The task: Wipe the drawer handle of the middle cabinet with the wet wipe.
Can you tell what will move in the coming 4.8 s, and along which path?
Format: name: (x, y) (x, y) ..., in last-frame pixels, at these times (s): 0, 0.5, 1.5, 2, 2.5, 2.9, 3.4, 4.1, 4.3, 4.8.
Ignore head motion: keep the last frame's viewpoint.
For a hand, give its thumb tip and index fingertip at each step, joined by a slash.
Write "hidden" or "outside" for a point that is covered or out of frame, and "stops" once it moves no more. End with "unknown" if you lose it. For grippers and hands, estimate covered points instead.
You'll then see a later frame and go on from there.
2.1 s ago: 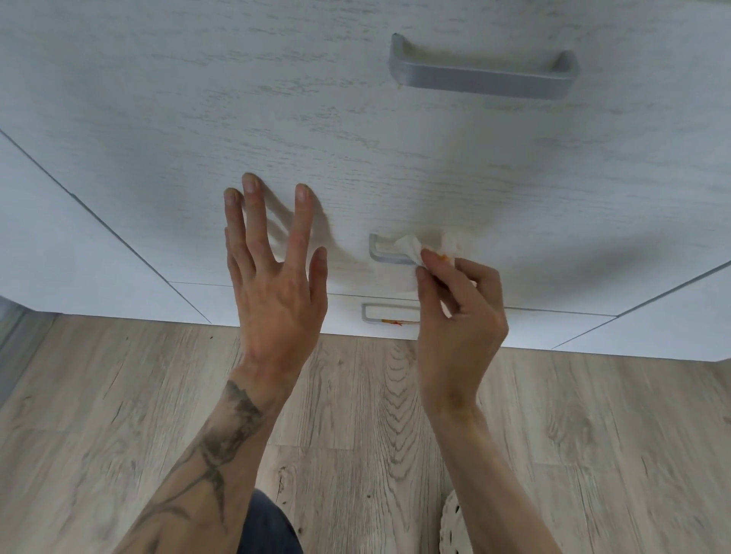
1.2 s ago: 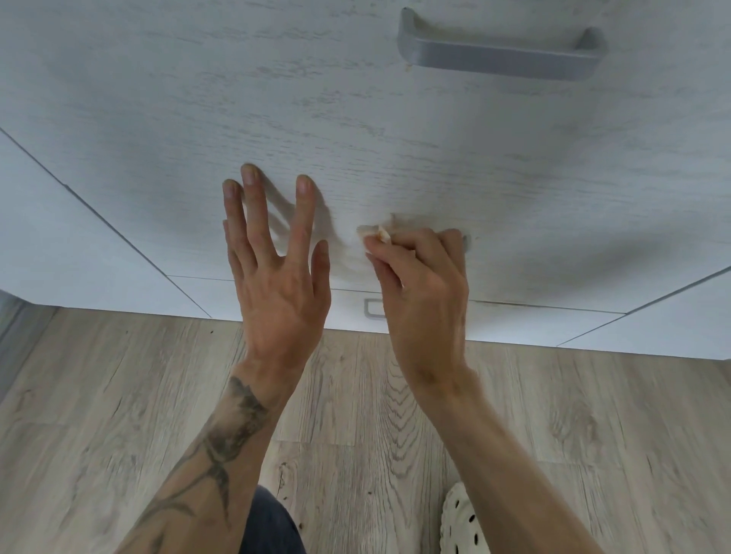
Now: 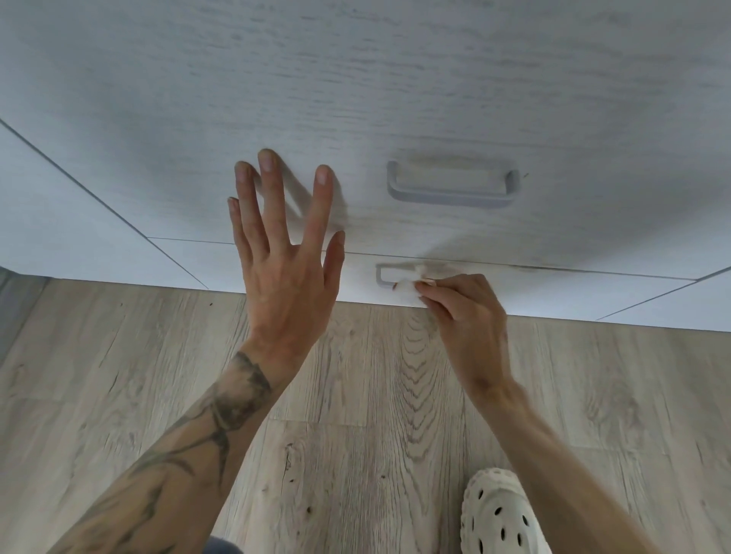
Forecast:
stained white wet wipe: (412, 282) (405, 278) (378, 272) (374, 273) (377, 270) (409, 282) (419, 292) (439, 286) stops
right hand: (426, 295)/(423, 281) (418, 296)/(416, 280) (382, 290)/(384, 276) (374, 284)/(378, 277) (373, 274)/(376, 269) (418, 296)/(423, 288) (443, 295)/(446, 286) (451, 291)/(453, 275) (454, 294)/(452, 281) (442, 301)/(449, 281)

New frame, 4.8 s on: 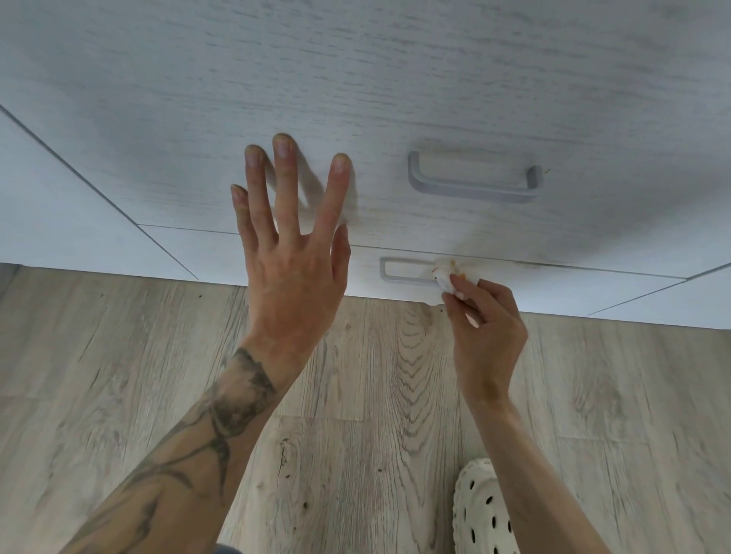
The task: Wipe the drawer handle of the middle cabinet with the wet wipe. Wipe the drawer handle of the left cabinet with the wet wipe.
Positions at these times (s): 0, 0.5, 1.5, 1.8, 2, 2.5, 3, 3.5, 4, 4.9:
stained white wet wipe: (443, 281) (391, 272) (412, 274) (452, 285) (423, 289) hidden hidden hidden hidden hidden
left hand: (332, 220)/(319, 156) (329, 221)/(317, 156) (325, 225)/(316, 153) (331, 231)/(323, 159) (323, 248)/(322, 167) unknown
right hand: (446, 296)/(453, 276) (396, 283)/(394, 272) (424, 284)/(423, 279) (462, 290)/(464, 281) (434, 283)/(435, 273) unknown

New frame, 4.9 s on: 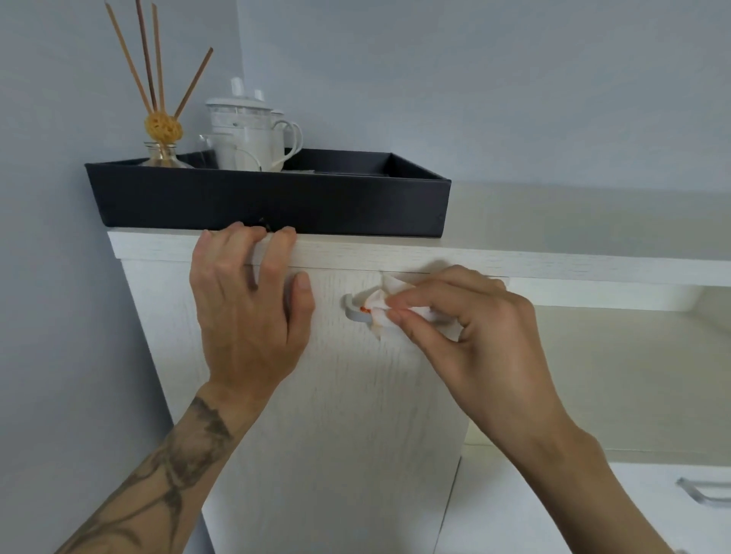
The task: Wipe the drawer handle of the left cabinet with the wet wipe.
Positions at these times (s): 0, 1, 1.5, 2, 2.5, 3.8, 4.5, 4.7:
stained white wet wipe: (386, 305) (346, 297) (337, 292) (348, 295) (450, 314) (338, 314) (343, 313) (350, 310)
left hand: (292, 263)/(273, 226) (295, 262)/(278, 228) (291, 262)/(274, 227) (293, 262)/(275, 226) (292, 262)/(275, 226) (274, 265)/(276, 227) stops
right hand: (399, 312)/(393, 309) (357, 313)/(352, 305) (345, 302)/(343, 302) (365, 313)/(361, 305) (472, 307)/(464, 285) (372, 319)/(358, 310) (355, 320)/(349, 313) (356, 324)/(359, 318)

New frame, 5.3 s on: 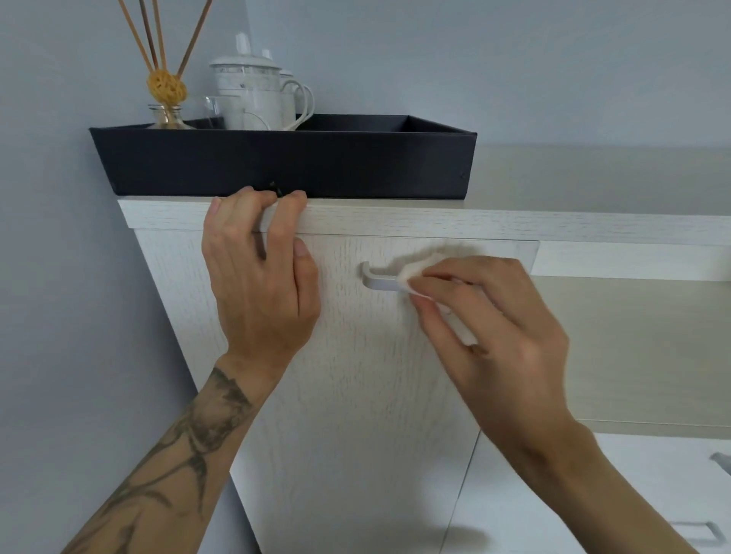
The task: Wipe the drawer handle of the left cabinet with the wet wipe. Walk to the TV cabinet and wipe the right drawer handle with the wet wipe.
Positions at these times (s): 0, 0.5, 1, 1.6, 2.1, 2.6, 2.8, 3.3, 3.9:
stained white wet wipe: (416, 275) (473, 279) (477, 279) (463, 196) hidden hidden hidden hidden hidden
right hand: (433, 287)/(428, 280) (489, 291)/(487, 284) (479, 303)/(490, 279) (456, 208)/(453, 188) unknown

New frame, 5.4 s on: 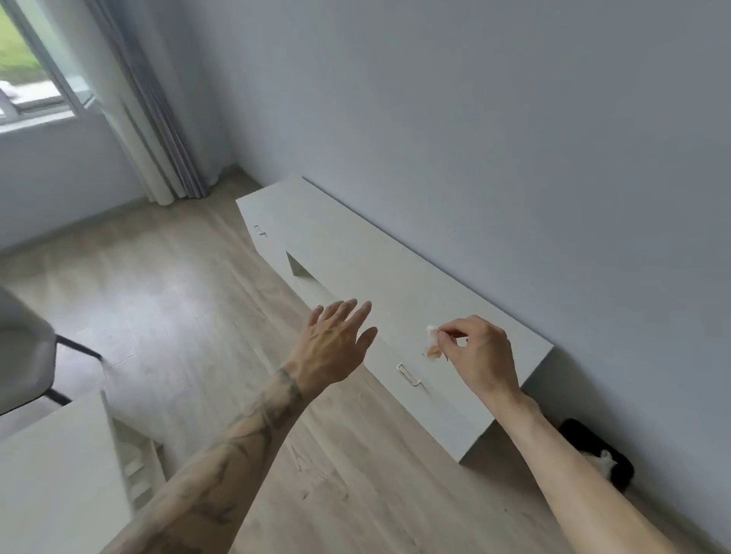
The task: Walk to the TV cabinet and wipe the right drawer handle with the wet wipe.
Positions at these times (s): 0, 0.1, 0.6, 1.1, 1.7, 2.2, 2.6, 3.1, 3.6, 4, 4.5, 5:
stained white wet wipe: (434, 343) (412, 332) (398, 304) (398, 354) (410, 379) (409, 382) (410, 381) (409, 379) (408, 379) (408, 383) (408, 381) (406, 377)
left hand: (373, 326)/(367, 296) (357, 308)/(357, 284) (362, 284)/(371, 273) (382, 313)/(394, 308) (391, 342)/(401, 334) stops
right hand: (437, 332)/(436, 344) (424, 323)/(420, 329) (408, 313)/(402, 314) (400, 363)/(398, 360) (411, 384)/(410, 381) (410, 384)/(413, 381) (410, 383)/(413, 381) (409, 382)/(412, 379) (408, 381)/(410, 379) (410, 385)/(414, 381) (408, 383)/(411, 379) (409, 379)/(412, 376)

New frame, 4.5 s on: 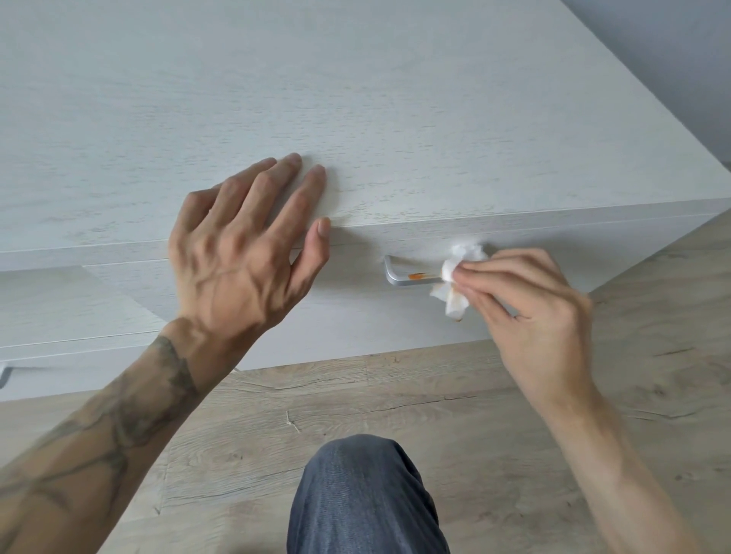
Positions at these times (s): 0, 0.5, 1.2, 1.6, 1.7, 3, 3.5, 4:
stained white wet wipe: (456, 279) (457, 271) (419, 273) (393, 276) (402, 271) (399, 273) (389, 277) (452, 276)
right hand: (463, 283)/(463, 264) (475, 266)/(484, 243) (419, 283)/(418, 270) (396, 282)/(392, 273) (412, 292)/(405, 279) (407, 279)/(404, 268) (418, 275)/(412, 272) (506, 280)/(500, 264)

